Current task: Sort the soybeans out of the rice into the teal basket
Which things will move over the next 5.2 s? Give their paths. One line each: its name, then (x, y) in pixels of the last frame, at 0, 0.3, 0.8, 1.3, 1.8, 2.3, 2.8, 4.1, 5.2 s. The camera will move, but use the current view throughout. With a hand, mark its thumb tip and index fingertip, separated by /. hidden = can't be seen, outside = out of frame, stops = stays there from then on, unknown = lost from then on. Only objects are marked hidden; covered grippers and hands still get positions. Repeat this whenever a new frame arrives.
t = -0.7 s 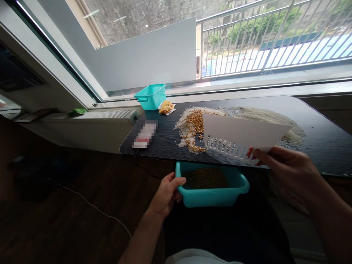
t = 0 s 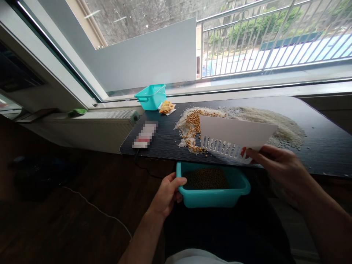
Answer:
white slotted plastic scraper: (234, 137) (236, 139) (234, 143) (233, 144) (230, 145) (220, 144) (219, 148) (241, 133) (212, 140)
right hand: (244, 150)/(246, 155) (247, 153)/(247, 155) (246, 157)/(243, 156) (246, 160)/(242, 155) (245, 160)/(239, 154) (234, 158)/(230, 154) (234, 161)/(230, 157) (247, 149)/(245, 152) (223, 155)/(223, 161)

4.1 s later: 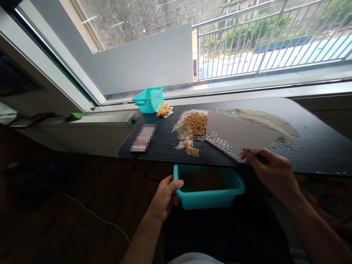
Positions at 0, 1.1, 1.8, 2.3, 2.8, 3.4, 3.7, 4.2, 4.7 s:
teal basket with dark beans: (208, 187) (210, 188) (213, 188) (218, 190) (218, 190) (217, 191) (216, 190) (211, 187) (205, 186)
white slotted plastic scraper: (237, 134) (209, 142) (232, 136) (255, 136) (254, 129) (241, 138) (241, 144) (226, 144) (220, 138)
left hand: (185, 180)/(179, 183) (187, 181)/(182, 183) (189, 180)/(182, 184) (193, 181)/(186, 185) (194, 181)/(186, 184) (193, 181)/(186, 184) (193, 180)/(185, 184) (187, 180)/(182, 183) (182, 180)/(176, 183)
right hand: (243, 150)/(242, 153) (220, 156)/(220, 162) (240, 151)/(240, 156) (265, 151)/(264, 152) (262, 144)/(262, 147) (254, 151)/(254, 154) (254, 159)/(252, 158) (239, 159)/(237, 161) (230, 150)/(233, 157)

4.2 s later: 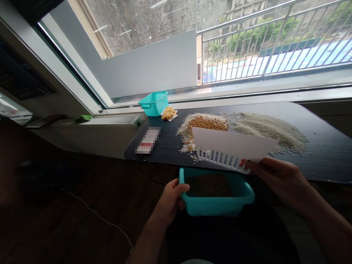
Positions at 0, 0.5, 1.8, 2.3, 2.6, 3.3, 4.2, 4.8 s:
teal basket with dark beans: (216, 192) (209, 191) (205, 189) (199, 188) (212, 193) (218, 195) (214, 194) (215, 194)
white slotted plastic scraper: (230, 148) (225, 142) (213, 149) (234, 147) (278, 130) (273, 134) (241, 155) (224, 130)
left hand: (191, 184)/(186, 187) (186, 184)/(180, 186) (184, 182)/(177, 187) (179, 181)/(174, 186) (190, 184)/(185, 187) (195, 184)/(190, 187) (190, 185)/(186, 187) (191, 185)/(186, 186)
right hand: (244, 164)/(242, 166) (235, 155)/(237, 162) (223, 162)/(222, 164) (246, 163)/(244, 162) (286, 148)/(286, 151) (282, 152)/(282, 156) (258, 170)/(252, 167) (237, 141)/(236, 146)

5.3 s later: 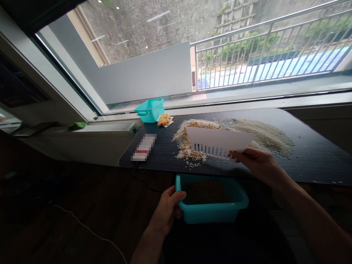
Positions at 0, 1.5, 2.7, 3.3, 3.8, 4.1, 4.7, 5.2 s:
teal basket with dark beans: (211, 199) (212, 199) (206, 195) stops
white slotted plastic scraper: (217, 142) (239, 151) (232, 147) (230, 150) (224, 155) (221, 156) (212, 151) (213, 155)
right hand: (231, 153)/(229, 155) (245, 166)/(250, 173) (241, 160)/(240, 163) (242, 161)/(240, 164) (239, 165)/(234, 167) (241, 167)/(234, 169) (228, 162)/(224, 165) (230, 165)/(224, 167)

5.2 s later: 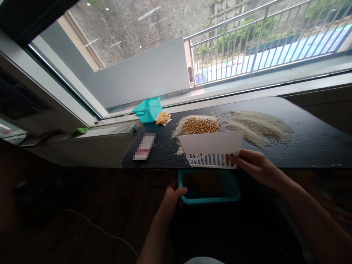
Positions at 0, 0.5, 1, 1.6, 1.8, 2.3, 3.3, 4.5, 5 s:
teal basket with dark beans: (208, 186) (207, 189) (214, 194) (212, 192) (210, 192) (211, 192) (209, 191) stops
white slotted plastic scraper: (212, 149) (233, 139) (225, 139) (220, 139) (228, 143) (224, 143) (212, 140) (216, 142) (216, 145)
left hand: (188, 187)/(188, 186) (187, 183)/(182, 187) (186, 188)/(182, 191) (185, 187)/(181, 190) (185, 187)/(181, 190) stops
right hand: (229, 157)/(224, 159) (244, 148)/(243, 154) (236, 146)/(237, 151) (229, 146)/(231, 151) (238, 151)/(240, 156) (231, 149)/(232, 153) (220, 146)/(223, 150) (226, 148)/(227, 152) (228, 152)/(228, 155)

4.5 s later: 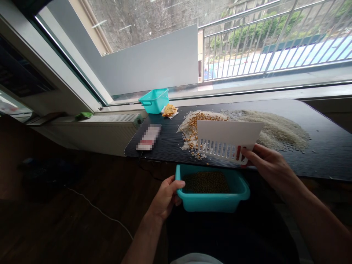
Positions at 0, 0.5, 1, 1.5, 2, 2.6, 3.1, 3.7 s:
teal basket with dark beans: (212, 188) (212, 188) (211, 188) (211, 188) (205, 186) (191, 183) (209, 189) (202, 185)
white slotted plastic scraper: (227, 140) (227, 144) (223, 144) (226, 147) (208, 143) (191, 148) (240, 154) (214, 141)
left hand: (187, 181)/(181, 184) (186, 181)/(181, 184) (186, 182)/(181, 184) (186, 182)/(181, 184) (181, 180)/(176, 182) (171, 177)/(165, 183) (184, 181)/(179, 184) (179, 179)/(174, 183)
right hand: (238, 148)/(237, 152) (241, 152)/(239, 155) (237, 151)/(234, 153) (243, 157)/(239, 158) (221, 152)/(221, 159) (205, 155)/(202, 158) (259, 170)/(252, 168) (225, 151)/(228, 159)

